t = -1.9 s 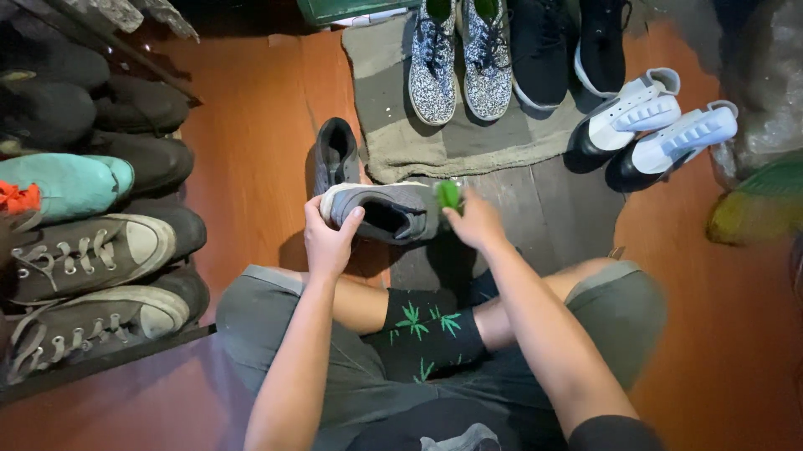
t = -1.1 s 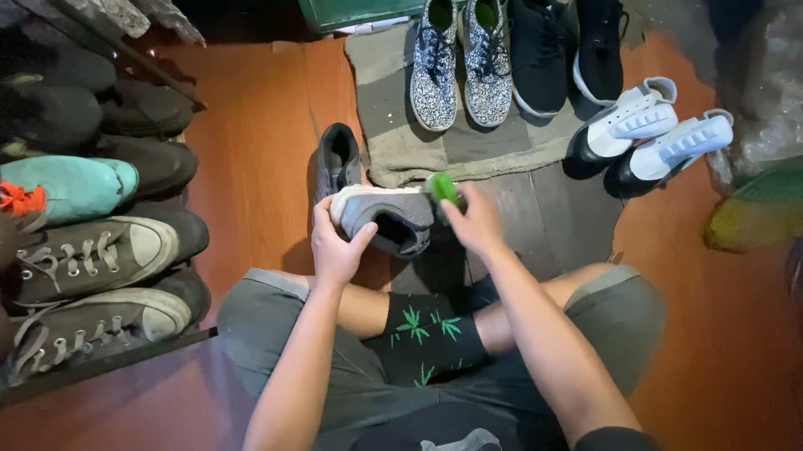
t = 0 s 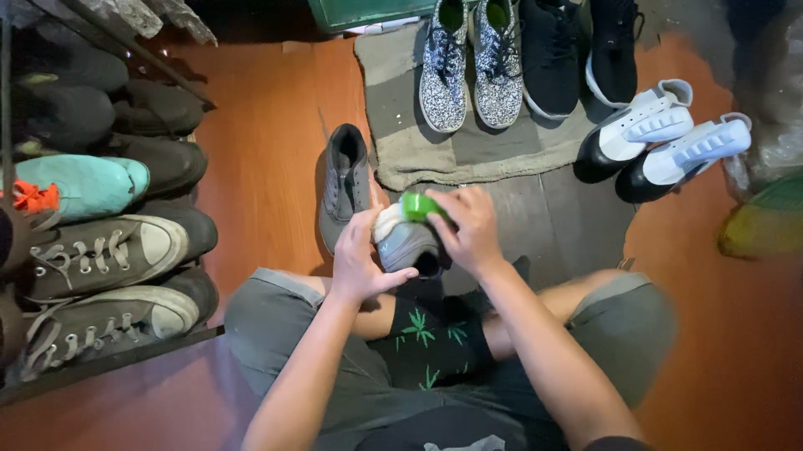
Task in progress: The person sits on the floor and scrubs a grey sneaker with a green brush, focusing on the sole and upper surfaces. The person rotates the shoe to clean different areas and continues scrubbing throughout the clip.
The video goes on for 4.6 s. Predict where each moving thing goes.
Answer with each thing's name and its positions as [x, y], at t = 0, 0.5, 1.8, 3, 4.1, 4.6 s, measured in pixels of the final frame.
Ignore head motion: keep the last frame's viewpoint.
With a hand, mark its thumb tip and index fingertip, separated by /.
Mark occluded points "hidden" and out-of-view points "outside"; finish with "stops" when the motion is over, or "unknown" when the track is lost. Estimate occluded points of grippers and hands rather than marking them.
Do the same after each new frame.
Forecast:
grey sneaker with white sole: [406, 244] [409, 237] [380, 189] [404, 178] [410, 181] [396, 173]
green scrubbing brush: [420, 207] [442, 194] [475, 185] [462, 188] [446, 205] [442, 209]
left hand: [420, 276]/[382, 207] [413, 273]/[376, 205] [306, 203]/[300, 202] [333, 206]/[350, 204] [366, 211]/[385, 212] [350, 206]/[371, 202]
right hand: [429, 214]/[428, 194] [446, 202]/[449, 188] [475, 192]/[484, 186] [458, 203]/[469, 198] [439, 220]/[454, 219] [438, 221]/[452, 218]

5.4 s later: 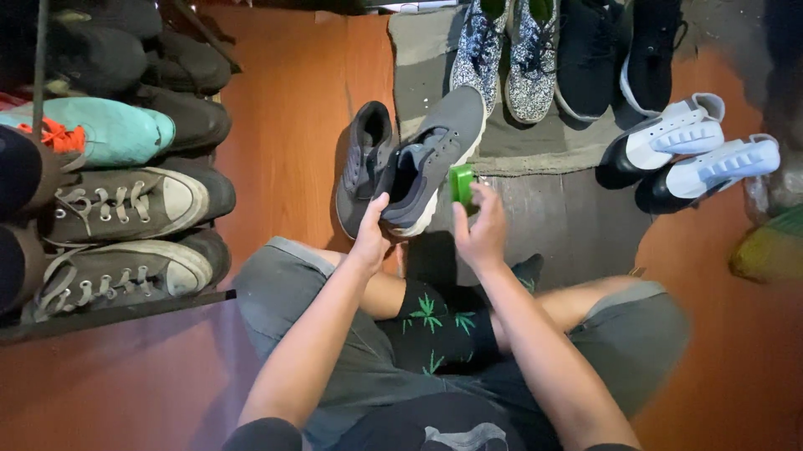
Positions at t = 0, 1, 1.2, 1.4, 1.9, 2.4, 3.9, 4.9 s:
grey sneaker with white sole: [432, 160] [432, 161] [419, 149] [425, 147] [420, 150] [424, 150] [447, 166] [450, 167]
green scrubbing brush: [462, 187] [434, 210] [444, 204] [438, 209] [422, 225] [415, 230] [448, 216] [464, 205]
left hand: [386, 189]/[402, 185] [381, 188]/[403, 187] [368, 186]/[391, 182] [379, 188]/[400, 191] [382, 191]/[392, 189] [395, 192]/[390, 180] [397, 194]/[397, 186] [397, 201]/[395, 184]
right hand: [458, 204]/[472, 185] [435, 226]/[441, 206] [447, 220]/[454, 204] [438, 221]/[447, 205] [420, 237]/[430, 226] [416, 241]/[430, 233] [442, 225]/[457, 225] [460, 213]/[469, 215]

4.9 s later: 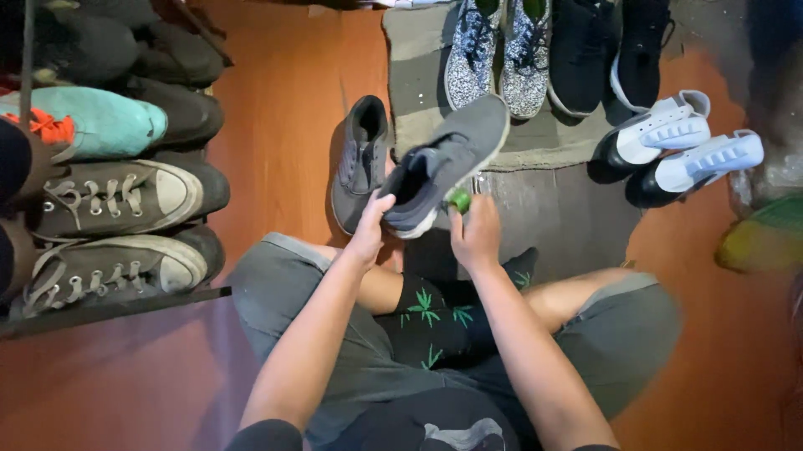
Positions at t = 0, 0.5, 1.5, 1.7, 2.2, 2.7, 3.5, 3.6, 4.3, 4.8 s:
grey sneaker with white sole: [444, 163] [439, 159] [442, 162] [451, 168] [442, 167] [431, 160] [435, 150] [425, 148] [482, 156] [489, 173]
green scrubbing brush: [459, 200] [464, 192] [493, 184] [494, 187] [472, 192] [443, 209] [417, 208] [430, 207] [539, 167] [559, 143]
left hand: [393, 198]/[390, 181] [384, 192]/[399, 184] [392, 201]/[396, 184] [394, 206]/[400, 188] [391, 194]/[403, 186] [383, 192]/[393, 184] [392, 192]/[390, 181] [383, 189]/[384, 180] [431, 186]/[451, 190] [447, 203]/[455, 209]
right hand: [455, 208]/[464, 211] [461, 207]/[474, 207] [490, 192]/[494, 196] [490, 193]/[494, 195] [468, 201]/[474, 204] [437, 218]/[452, 220] [417, 220]/[431, 211] [428, 216]/[442, 214] [539, 181]/[551, 177] [551, 147]/[564, 158]

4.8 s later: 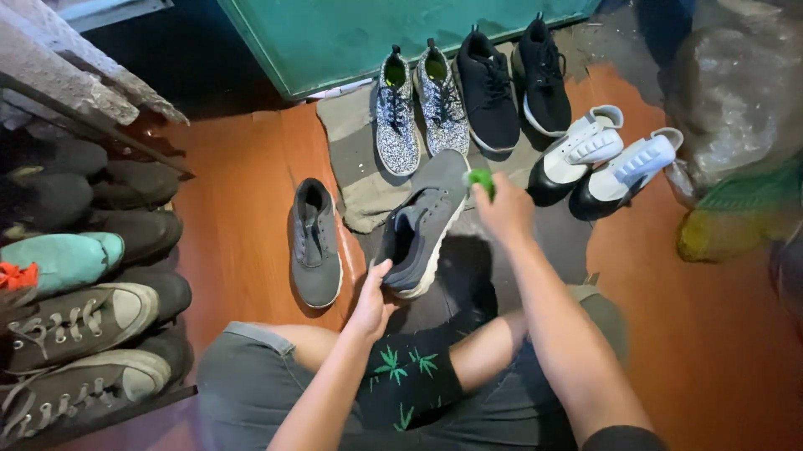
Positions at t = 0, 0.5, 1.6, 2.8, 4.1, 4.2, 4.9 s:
grey sneaker with white sole: [424, 223] [413, 233] [409, 250] [411, 245] [405, 238] stops
green scrubbing brush: [481, 183] [462, 193] [405, 234] [466, 194] [479, 199] [458, 190] [425, 200]
left hand: [388, 260]/[403, 262] [382, 278]/[379, 260] [405, 294]/[385, 249] [402, 298]/[373, 247] [403, 288]/[366, 246] stops
right hand: [473, 188]/[490, 194] [456, 196]/[474, 200] [404, 247]/[419, 232] [462, 191]/[472, 198] [476, 209]/[489, 205] [453, 201]/[467, 197] [422, 214]/[436, 206]

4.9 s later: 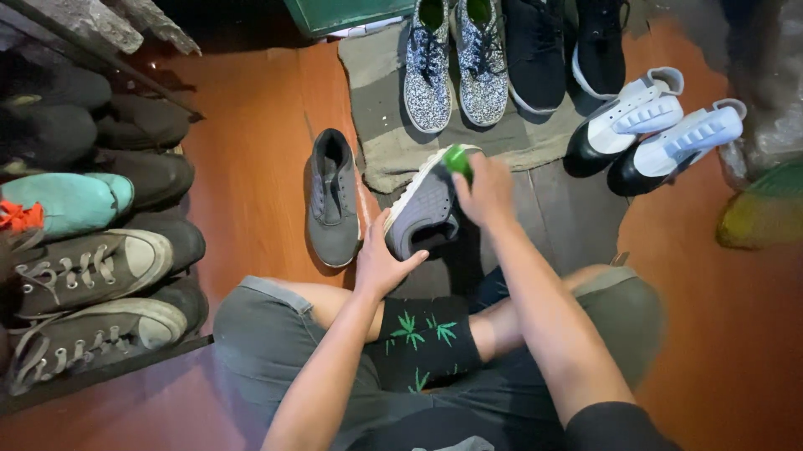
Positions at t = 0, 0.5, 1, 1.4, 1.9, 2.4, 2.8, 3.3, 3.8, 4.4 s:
green scrubbing brush: [457, 162] [460, 163] [496, 162] [445, 196] [423, 207] [432, 196] [511, 177] [507, 176] [396, 226] [413, 216]
right hand: [452, 177]/[468, 169] [456, 174]/[468, 164] [490, 170]/[510, 166] [445, 203]/[450, 186] [421, 215]/[423, 197] [429, 200]/[437, 186] [507, 182]/[521, 182] [504, 176]/[516, 181] [403, 234]/[400, 217] [411, 220]/[416, 211]

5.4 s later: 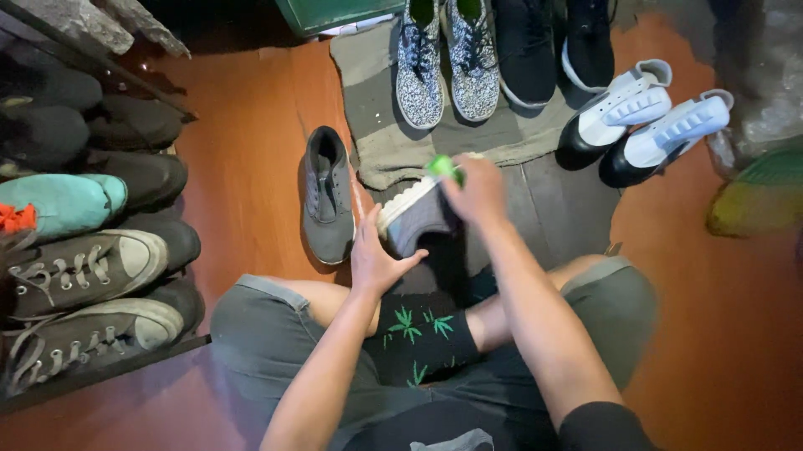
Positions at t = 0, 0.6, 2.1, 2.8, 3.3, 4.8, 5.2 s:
grey sneaker with white sole: [423, 209] [417, 202] [432, 207] [429, 206] [432, 196] [431, 206] [432, 199]
green scrubbing brush: [444, 170] [459, 157] [501, 176] [491, 155] [400, 199] [501, 172] [397, 206]
right hand: [443, 178]/[450, 162] [456, 166]/[468, 154] [497, 179]/[504, 186] [491, 163]/[502, 157] [400, 207]/[406, 199] [501, 172]/[511, 178] [400, 212]/[403, 200]

